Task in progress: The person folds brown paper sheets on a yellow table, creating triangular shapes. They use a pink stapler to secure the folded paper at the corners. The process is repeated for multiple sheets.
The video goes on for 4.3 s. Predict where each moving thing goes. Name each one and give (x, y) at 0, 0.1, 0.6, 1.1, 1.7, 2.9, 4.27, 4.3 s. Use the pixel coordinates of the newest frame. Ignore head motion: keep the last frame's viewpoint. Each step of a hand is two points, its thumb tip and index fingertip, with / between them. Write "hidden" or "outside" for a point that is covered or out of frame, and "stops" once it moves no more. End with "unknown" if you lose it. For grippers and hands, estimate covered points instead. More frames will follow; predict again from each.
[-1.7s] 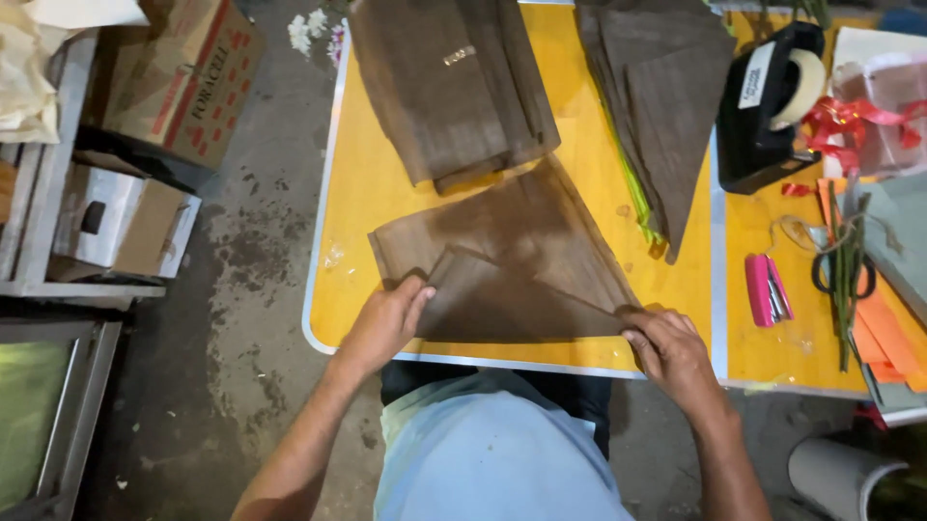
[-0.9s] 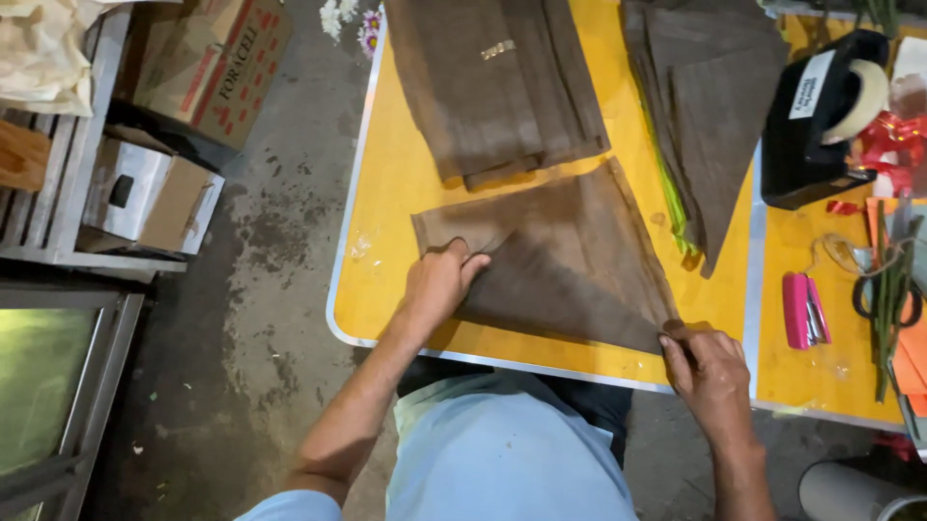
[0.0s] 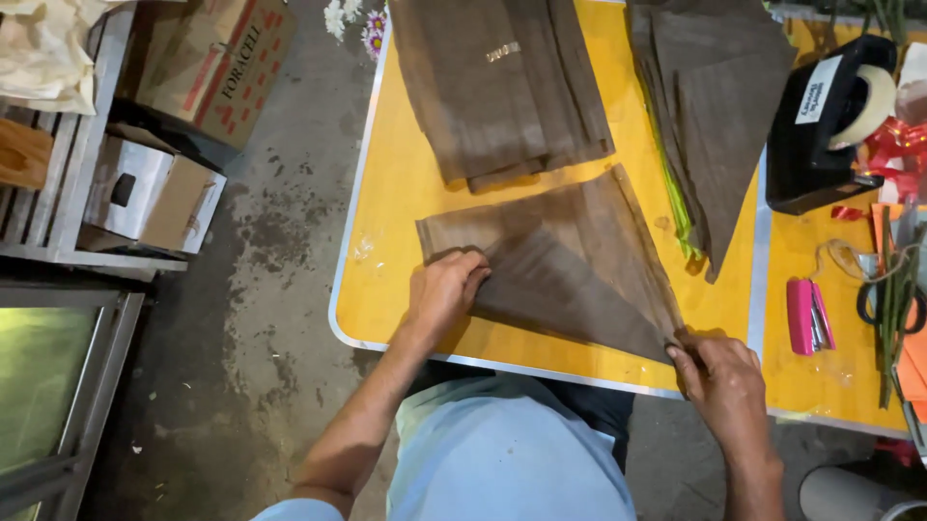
brown paper sheet: (550, 268) (550, 268) (554, 264) (553, 263) (564, 255) (560, 261) (537, 255) (539, 256)
left hand: (487, 269)/(480, 273) (486, 268)/(479, 271) (571, 294)/(561, 266) (576, 300)/(567, 248) (569, 289)/(568, 242) (557, 283)/(558, 239) (521, 288)/(513, 239) (520, 289)/(513, 240)
right hand: (671, 355)/(679, 341) (671, 356)/(677, 340) (670, 354)/(671, 341) (638, 339)/(628, 312) (565, 293)/(575, 252) (570, 288)/(569, 252) (626, 310)/(632, 276) (633, 313)/(639, 280)

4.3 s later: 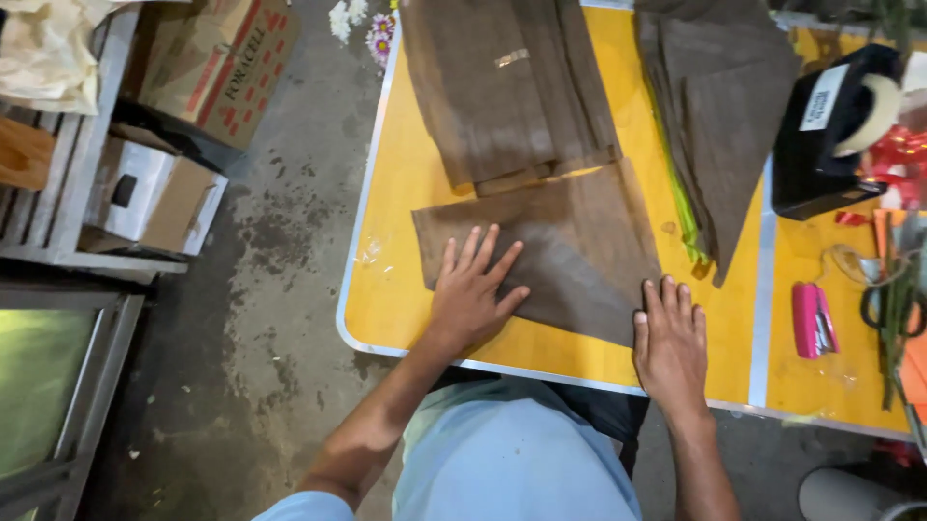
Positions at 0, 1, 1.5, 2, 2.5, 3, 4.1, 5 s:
left hand: (528, 292)/(520, 244) (568, 304)/(564, 260) (567, 306)/(539, 234) (541, 279)/(544, 248) (521, 253)/(526, 225) (526, 255)/(514, 215) (526, 268)/(533, 259) (519, 274)/(531, 266)
right hand: (639, 317)/(644, 284) (631, 245)/(633, 239) (616, 256)/(617, 251) (584, 290)/(583, 280) (588, 300)/(579, 290) (647, 311)/(637, 300) (653, 331)/(632, 317) (655, 339)/(636, 339)

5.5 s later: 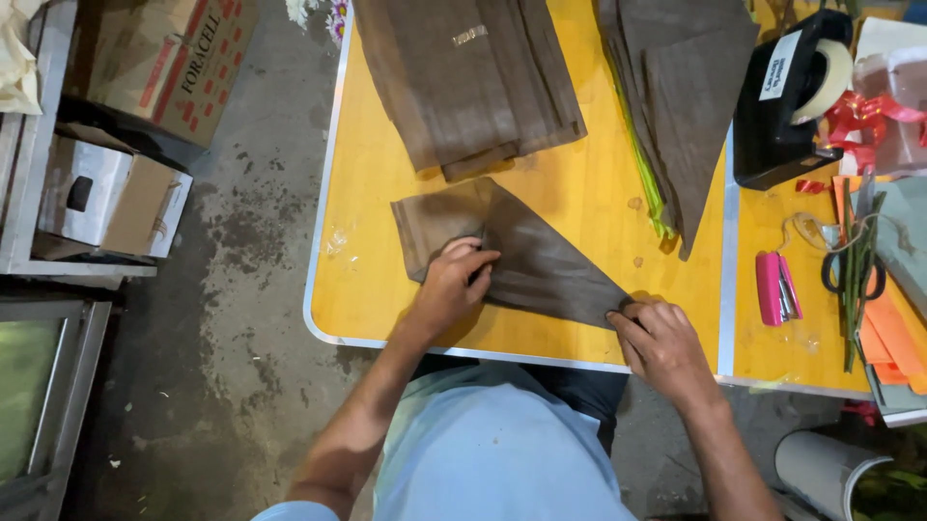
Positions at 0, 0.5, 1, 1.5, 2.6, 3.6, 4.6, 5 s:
left hand: (487, 267)/(499, 254) (500, 277)/(506, 264) (496, 277)/(505, 263) (556, 269)/(571, 252) (552, 281)/(556, 237) (552, 283)/(542, 218) (530, 260)/(519, 206) (499, 232)/(477, 183)
right hand: (617, 326)/(607, 318) (523, 309)/(518, 295) (525, 315)/(522, 307) (527, 312)/(534, 312) (677, 318)/(665, 309) (575, 280)/(595, 241) (545, 279)/(558, 242) (547, 277)/(558, 241)

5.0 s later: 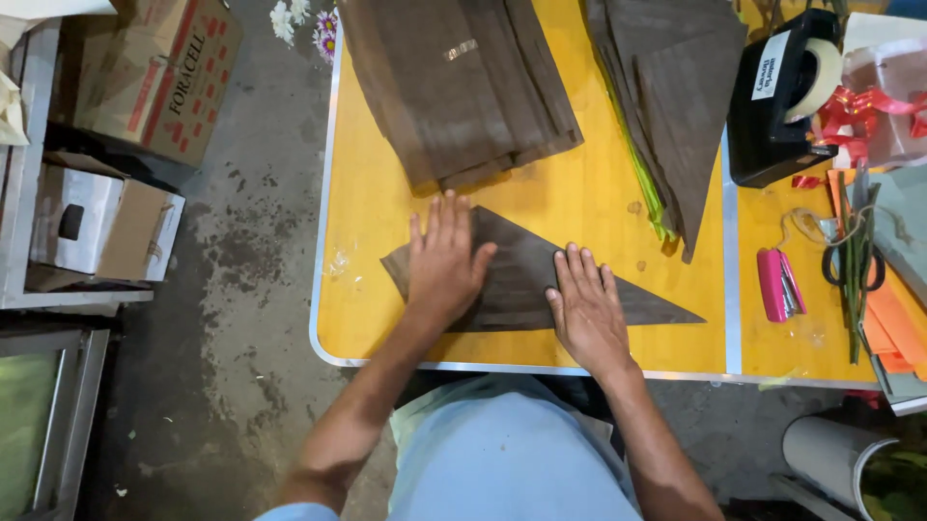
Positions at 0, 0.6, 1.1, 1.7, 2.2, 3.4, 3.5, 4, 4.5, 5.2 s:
brown paper sheet: (511, 279) (508, 280) (507, 277) (506, 282) (503, 310) (515, 334) (518, 334) (525, 352) (521, 313) (512, 271)
pink stapler: (778, 284) (778, 284) (778, 284) (778, 284) (774, 274) (550, 408) (549, 408) (546, 409) (658, 382) (749, 325)
left hand: (497, 247)/(472, 199) (524, 304)/(539, 269) (510, 318)/(532, 303) (509, 322)/(522, 309) (525, 381)/(523, 346) (523, 390)/(527, 383) (528, 396)/(529, 384) (524, 410)/(526, 401) (496, 354)/(501, 355) (493, 295)/(474, 288)
right hand: (547, 289)/(556, 252) (604, 297)/(603, 261) (550, 304)/(551, 261) (645, 301)/(656, 266) (768, 292)/(802, 271) (555, 402)/(540, 390) (553, 398)/(539, 389) (548, 396)/(549, 406) (638, 400)/(652, 364) (579, 357)/(580, 337)

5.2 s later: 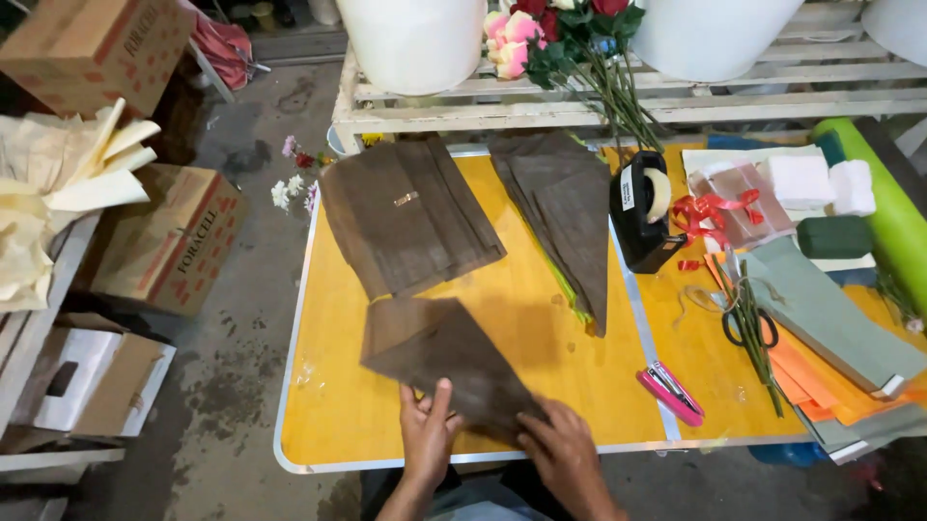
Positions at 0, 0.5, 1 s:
brown paper sheet: (452, 362) (512, 270) (581, 195)
left hand: (437, 385)/(422, 381) (496, 276)/(462, 245) (565, 199)/(532, 181)
right hand: (521, 436)/(519, 417) (589, 353)/(596, 328) (584, 313)/(586, 292)

